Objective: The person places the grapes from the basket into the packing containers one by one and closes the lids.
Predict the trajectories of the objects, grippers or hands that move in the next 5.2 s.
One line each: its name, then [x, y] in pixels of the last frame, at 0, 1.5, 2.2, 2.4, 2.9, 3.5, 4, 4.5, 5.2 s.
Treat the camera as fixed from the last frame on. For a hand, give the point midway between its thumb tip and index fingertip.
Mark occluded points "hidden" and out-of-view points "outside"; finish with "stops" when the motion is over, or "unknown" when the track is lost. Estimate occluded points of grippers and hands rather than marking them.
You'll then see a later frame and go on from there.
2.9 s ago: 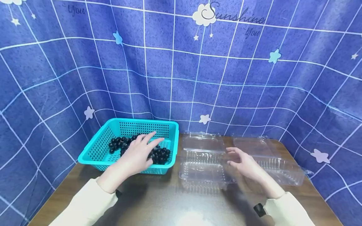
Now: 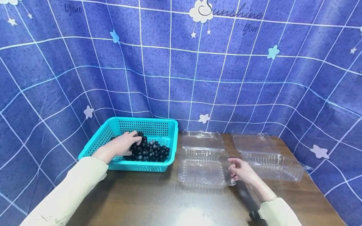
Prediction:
bunch of black grapes: [132, 143] [131, 136] [139, 132] [140, 132] [139, 129] [143, 122] [151, 119] [160, 117] [183, 128]
left hand: [130, 149] [130, 134] [134, 128] [136, 128] [139, 123] [145, 115] [154, 112] [165, 109] [186, 117]

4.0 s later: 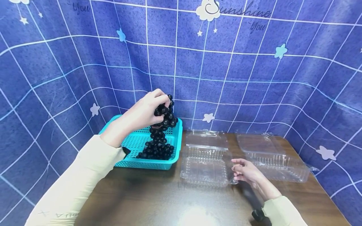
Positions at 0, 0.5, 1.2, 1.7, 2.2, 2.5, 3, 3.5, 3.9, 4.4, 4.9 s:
bunch of black grapes: [164, 121] [173, 119] [193, 129] [198, 140] [200, 151] [199, 154] [199, 157] [201, 159] [203, 159] [211, 159] [213, 162]
left hand: [160, 111] [171, 108] [192, 116] [197, 127] [200, 138] [199, 142] [199, 145] [200, 147] [204, 148] [211, 153] [215, 160]

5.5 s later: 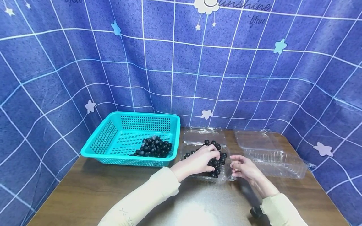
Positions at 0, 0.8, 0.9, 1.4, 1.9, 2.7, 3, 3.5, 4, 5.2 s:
left hand: [213, 165] [204, 170] [202, 171] [206, 167] [206, 161] [196, 158] [192, 160] [183, 167] [176, 171] [179, 173]

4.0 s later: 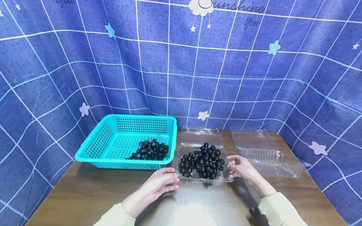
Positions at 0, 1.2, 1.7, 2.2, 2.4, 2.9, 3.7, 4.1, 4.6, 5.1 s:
right hand: [223, 163] [224, 163] [224, 163] [225, 162] [226, 159] [224, 147] [219, 125] [218, 118] [218, 118] [218, 129]

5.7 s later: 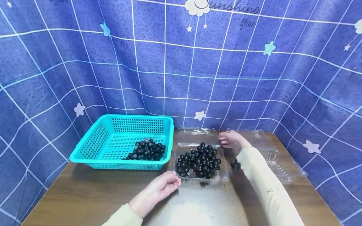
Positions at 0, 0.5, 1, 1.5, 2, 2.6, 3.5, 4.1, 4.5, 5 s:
right hand: [216, 136] [214, 138] [211, 141] [213, 140] [214, 139] [215, 138] [217, 136] [218, 132] [218, 127] [220, 120]

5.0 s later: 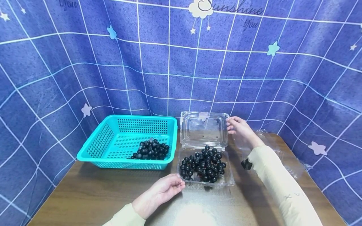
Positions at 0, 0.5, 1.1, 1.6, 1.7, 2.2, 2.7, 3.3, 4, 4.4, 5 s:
clear plastic clamshell container: [205, 151] [205, 151] [205, 151] [205, 151] [205, 151] [205, 153] [205, 153] [205, 156] [205, 159] [205, 160] [205, 162]
right hand: [223, 120] [223, 117] [223, 117] [224, 119] [224, 119] [226, 122] [226, 126] [228, 132] [230, 141] [231, 145] [231, 153]

